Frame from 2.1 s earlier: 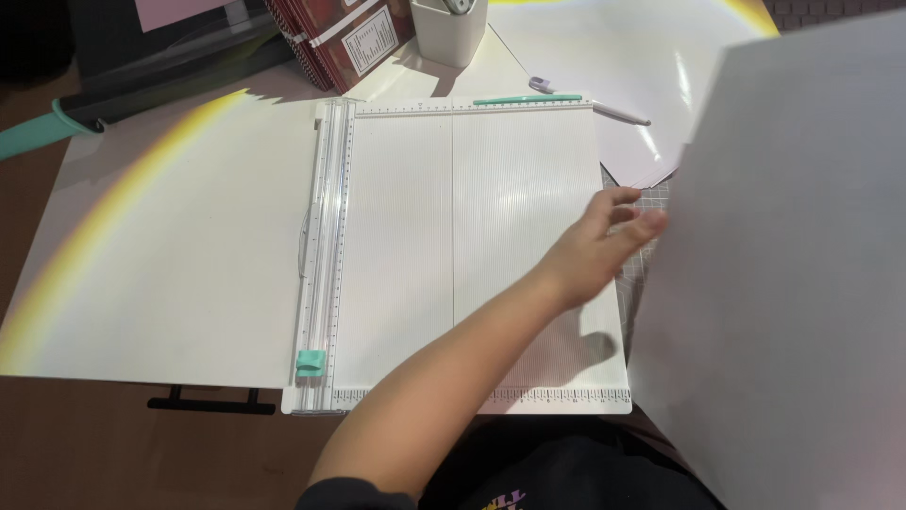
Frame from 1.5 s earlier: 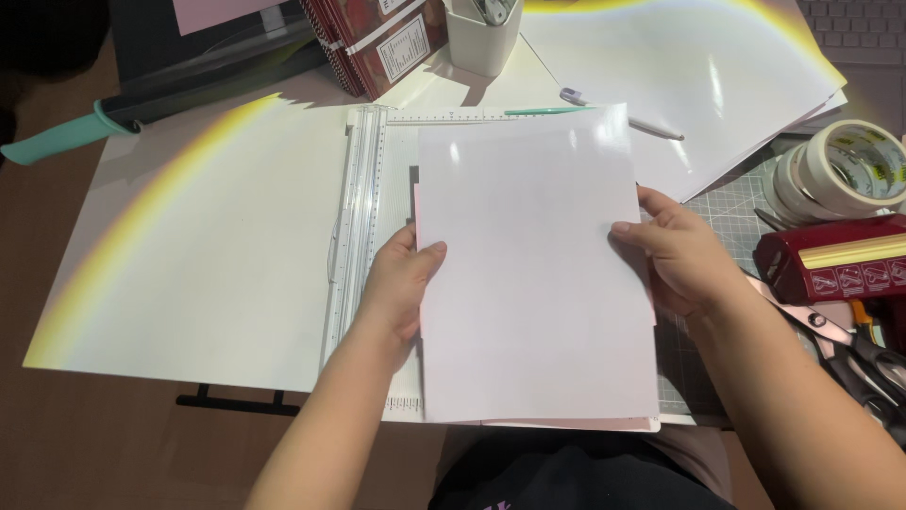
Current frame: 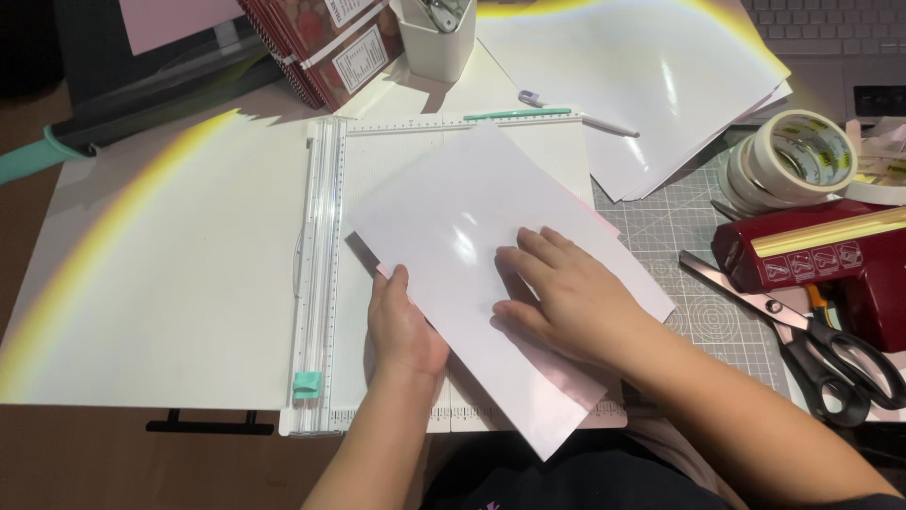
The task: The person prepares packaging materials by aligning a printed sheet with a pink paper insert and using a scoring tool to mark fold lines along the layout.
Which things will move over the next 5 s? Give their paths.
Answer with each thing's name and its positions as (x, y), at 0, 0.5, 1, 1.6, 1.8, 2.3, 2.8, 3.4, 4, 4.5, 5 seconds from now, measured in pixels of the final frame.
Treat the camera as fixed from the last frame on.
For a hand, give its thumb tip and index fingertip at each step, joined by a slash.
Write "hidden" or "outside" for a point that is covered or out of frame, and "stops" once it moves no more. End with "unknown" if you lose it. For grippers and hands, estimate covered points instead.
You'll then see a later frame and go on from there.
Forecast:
red printed packaging sheet with white back: (507, 283) (504, 292) (500, 293) (625, 135) (665, 212) (482, 279) (478, 278) (478, 274) (478, 274) (475, 279) (469, 279)
pink paper insert: (609, 227) (580, 212) (554, 198) (606, 192) (633, 189) (474, 273) (474, 272) (486, 262) (486, 262) (477, 268) (469, 271)
white tool holder cup: (437, 37) (437, 37) (437, 37) (437, 37) (437, 37) (437, 37) (437, 37) (442, 16) (427, 22) (411, 70) (411, 70)
left hand: (400, 266)/(397, 250) (389, 275)/(387, 258) (418, 279)/(402, 268) (601, 276)/(617, 235) (742, 363)/(757, 322) (542, 362)/(546, 322) (512, 224)/(496, 198) (466, 45)/(381, 2) (425, 60)/(359, 6) (476, 233)/(442, 182) (486, 283)/(452, 228)
right hand: (500, 298)/(506, 244) (616, 275)/(622, 227) (612, 261)/(606, 237) (658, 218)/(604, 203) (672, 190)/(601, 204) (587, 226)/(603, 182) (513, 289)/(506, 250) (517, 282)/(512, 247) (515, 282)/(511, 248) (514, 287)/(506, 250) (515, 290)/(506, 252)

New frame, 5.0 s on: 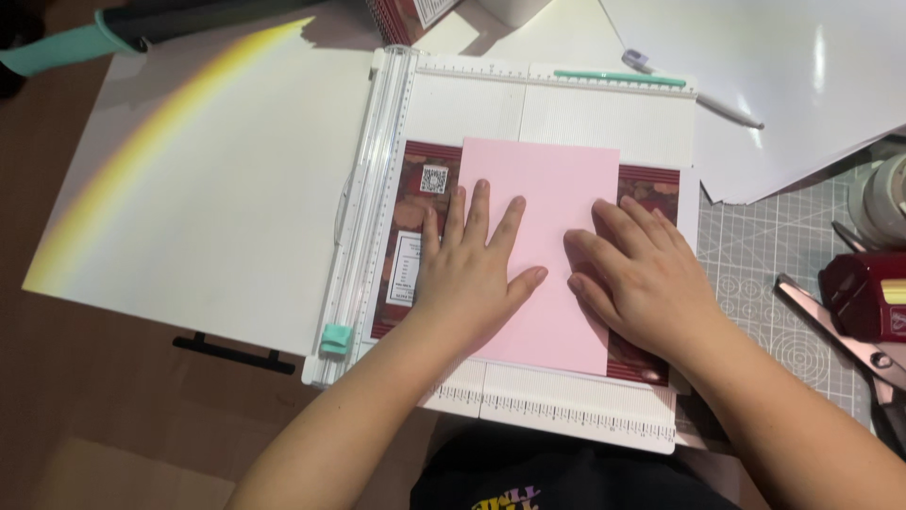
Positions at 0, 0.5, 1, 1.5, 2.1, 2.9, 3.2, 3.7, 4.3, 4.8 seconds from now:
red printed packaging sheet with white back: (527, 259) (529, 259) (537, 263) (543, 261) (538, 254) (541, 255) (546, 233) (541, 196) stops
pink paper insert: (532, 252) (533, 251) (530, 252) (532, 250) (531, 245) (532, 244) (541, 222) (535, 184) (537, 192) (539, 193)
left hand: (545, 268)/(517, 197) (531, 267)/(498, 197) (524, 217)/(477, 161) (527, 212)/(479, 154) (525, 206)/(474, 146) (531, 205)/(474, 140) (538, 181)/(484, 117) (536, 145)/(485, 88) stops
right hand: (575, 281)/(574, 236) (578, 280)/(575, 238) (636, 233)/(663, 185) (695, 203)/(696, 177) (696, 199)/(697, 177) (696, 200)/(696, 180) (710, 178)/(710, 159) (706, 144)/(704, 133) (702, 150)/(700, 140) (700, 149)/(702, 136)

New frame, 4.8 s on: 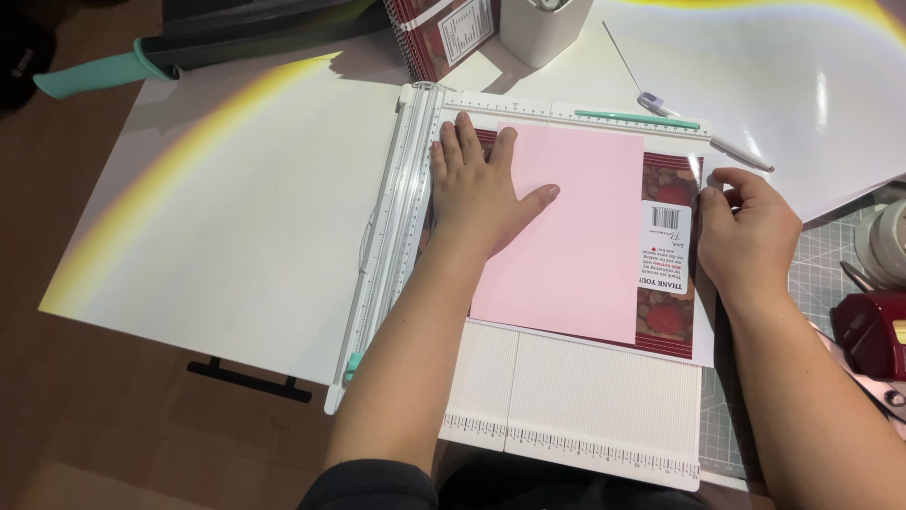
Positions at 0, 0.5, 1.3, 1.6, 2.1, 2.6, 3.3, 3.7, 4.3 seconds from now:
left hand: (554, 187)/(505, 130) (551, 181)/(495, 129) (526, 318)/(466, 259) (527, 318)/(468, 260) (531, 220)/(476, 175) (526, 166)/(480, 129) stops
right hand: (711, 190)/(712, 177) (609, 245)/(625, 195) (594, 262)/(605, 212) stops

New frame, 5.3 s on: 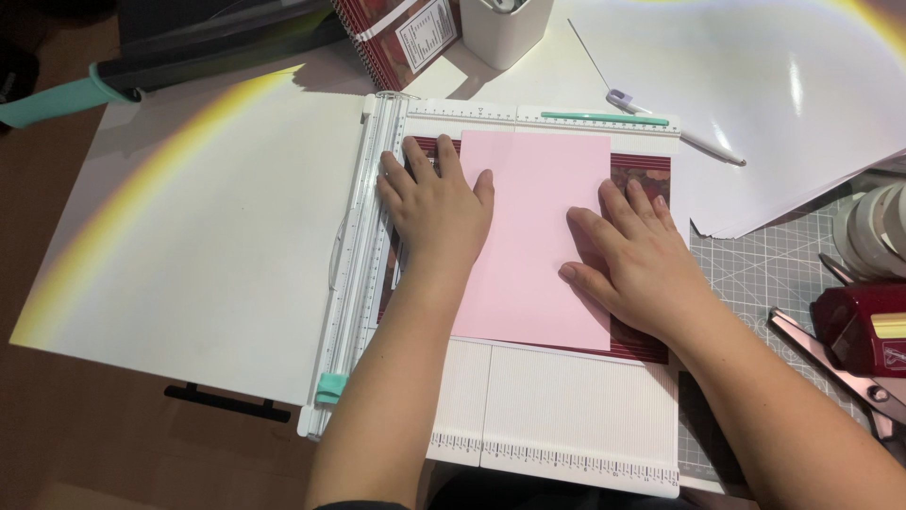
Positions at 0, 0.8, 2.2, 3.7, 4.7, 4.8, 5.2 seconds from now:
right hand: (566, 264)/(573, 211) (570, 263)/(577, 209) (574, 263)/(586, 210) (575, 263)/(585, 206) (585, 262)/(599, 204) stops

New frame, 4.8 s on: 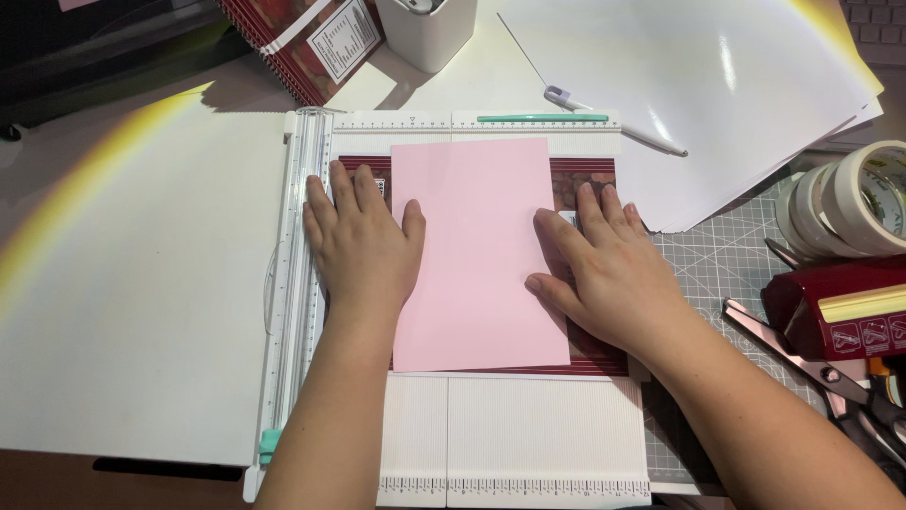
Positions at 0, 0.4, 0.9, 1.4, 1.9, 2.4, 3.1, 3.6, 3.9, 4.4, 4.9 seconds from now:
left hand: (411, 207)/(359, 173) (413, 202)/(370, 179) (403, 208)/(378, 174) (397, 199)/(371, 168) (411, 188)/(376, 158) (440, 254)/(369, 217) (439, 342)/(368, 303) (440, 339)/(369, 302) (437, 335)/(370, 301) (434, 286)/(362, 250) (439, 192)/(365, 163)

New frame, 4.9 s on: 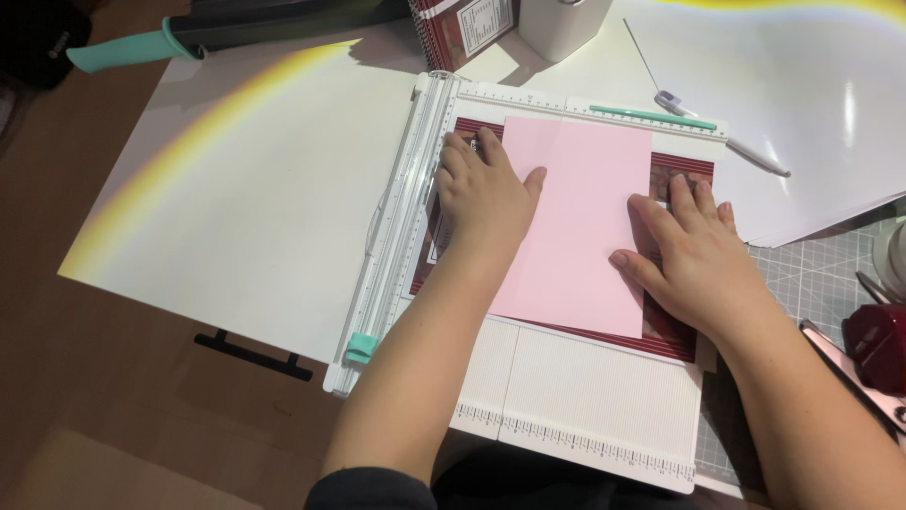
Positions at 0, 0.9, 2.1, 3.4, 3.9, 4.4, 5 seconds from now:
left hand: (539, 168)/(479, 131) (537, 143)/(483, 112) (520, 295)/(452, 244) (524, 301)/(461, 249) (515, 277)/(455, 230) (539, 171)/(482, 129) (542, 157)/(486, 120)

